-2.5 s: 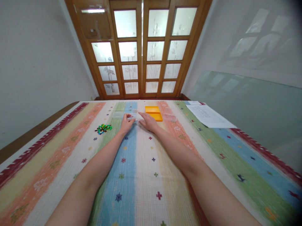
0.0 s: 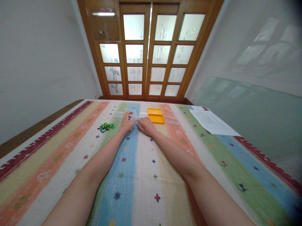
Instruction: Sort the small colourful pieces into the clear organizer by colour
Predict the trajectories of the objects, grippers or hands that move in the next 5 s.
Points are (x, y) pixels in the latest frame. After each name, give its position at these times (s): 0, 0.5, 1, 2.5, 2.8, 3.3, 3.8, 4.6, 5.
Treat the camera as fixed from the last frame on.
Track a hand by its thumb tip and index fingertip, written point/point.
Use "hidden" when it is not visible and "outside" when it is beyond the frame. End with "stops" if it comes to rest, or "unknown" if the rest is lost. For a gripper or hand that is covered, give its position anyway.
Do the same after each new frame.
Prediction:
left hand: (134, 120)/(133, 114) (137, 120)/(135, 114) (139, 118)/(138, 113) (137, 122)/(140, 119) (127, 118)/(129, 115) (128, 118)/(128, 116) (128, 122)/(132, 120) (134, 121)/(136, 119) (139, 126)/(141, 121)
right hand: (138, 127)/(136, 121) (138, 126)/(137, 122) (137, 126)/(136, 119) (150, 115)/(148, 113) (151, 115)/(149, 114) (155, 115)/(154, 117) (149, 120)/(149, 119) (149, 121)/(147, 120) (149, 121)/(147, 121)

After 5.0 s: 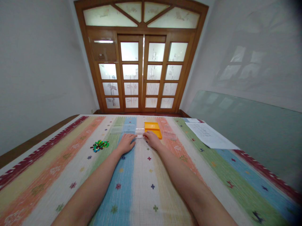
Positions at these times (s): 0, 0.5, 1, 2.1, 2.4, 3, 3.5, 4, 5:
left hand: (135, 142)/(138, 137) (135, 143)/(137, 136) (135, 142)/(138, 136) (136, 137)/(137, 136) (135, 136)/(137, 136) (135, 136)/(136, 133) (130, 134)/(131, 130) (115, 134)/(116, 128) (134, 143)/(132, 135)
right hand: (145, 137)/(143, 137) (153, 133)/(152, 132) (165, 138)/(163, 138) (162, 138)/(160, 138) (162, 138)/(160, 138) (162, 138)/(160, 139) (163, 138)/(160, 134) (164, 137)/(160, 135) (138, 143)/(136, 140)

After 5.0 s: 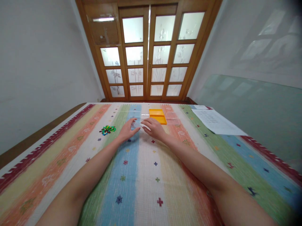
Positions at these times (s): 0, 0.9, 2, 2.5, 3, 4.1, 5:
small colourful pieces: (108, 130) (108, 130) (108, 130) (108, 130) (112, 130) hidden (151, 132)
left hand: (139, 128)/(138, 120) (143, 135)/(146, 126) (120, 118)/(119, 115) (122, 119)/(120, 116) (116, 119)/(115, 117) (146, 136)/(147, 130) (146, 132)/(147, 130)
right hand: (143, 128)/(141, 125) (153, 122)/(150, 120) (149, 127)/(146, 127) (148, 128)/(146, 130) (147, 128)/(146, 131) (158, 126)/(157, 129) (154, 132)/(152, 130)

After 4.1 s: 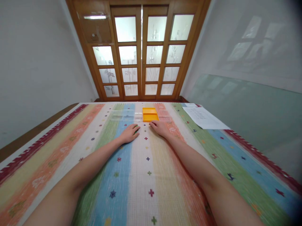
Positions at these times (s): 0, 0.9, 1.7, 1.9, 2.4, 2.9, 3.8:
left hand: (139, 133)/(141, 128) (139, 130)/(141, 127) (141, 132)/(144, 129) (140, 131)/(143, 128) (135, 125)/(136, 125) (134, 130)/(135, 130) (137, 133)/(140, 127)
right hand: (150, 123)/(150, 126) (147, 130)/(145, 127) stops

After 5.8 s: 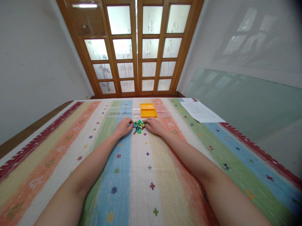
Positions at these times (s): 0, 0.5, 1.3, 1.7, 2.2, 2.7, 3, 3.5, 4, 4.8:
left hand: (133, 124)/(133, 125) (133, 130)/(136, 129) (137, 127)/(137, 128) (132, 127)/(133, 126) (129, 123)/(131, 124) (129, 124)/(130, 126) (129, 124)/(130, 126) (128, 129)/(133, 129) (127, 125)/(130, 126) (123, 120)/(125, 121)
right hand: (144, 125)/(144, 123) (142, 128)/(139, 124) (144, 124)/(141, 123) (142, 124)/(140, 123) (139, 124)/(136, 125) (140, 121)/(141, 124) (142, 120)/(143, 124) (139, 121)/(138, 123) (136, 121)/(135, 124) (131, 126)/(128, 124)

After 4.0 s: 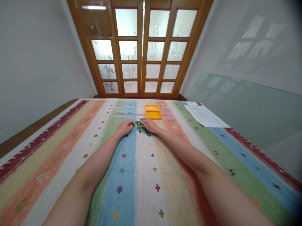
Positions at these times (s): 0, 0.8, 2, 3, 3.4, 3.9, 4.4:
left hand: (131, 126)/(135, 127) (127, 121)/(130, 122) (141, 126)/(141, 120) (125, 118)/(126, 117) (123, 118)/(125, 117) (124, 118)/(126, 117) (123, 117)/(124, 115)
right hand: (141, 122)/(140, 125) (136, 127)/(133, 125) (149, 124)/(148, 122) (160, 118)/(159, 119) (160, 119)/(159, 119) (161, 119)/(159, 116) (162, 119)/(161, 118)

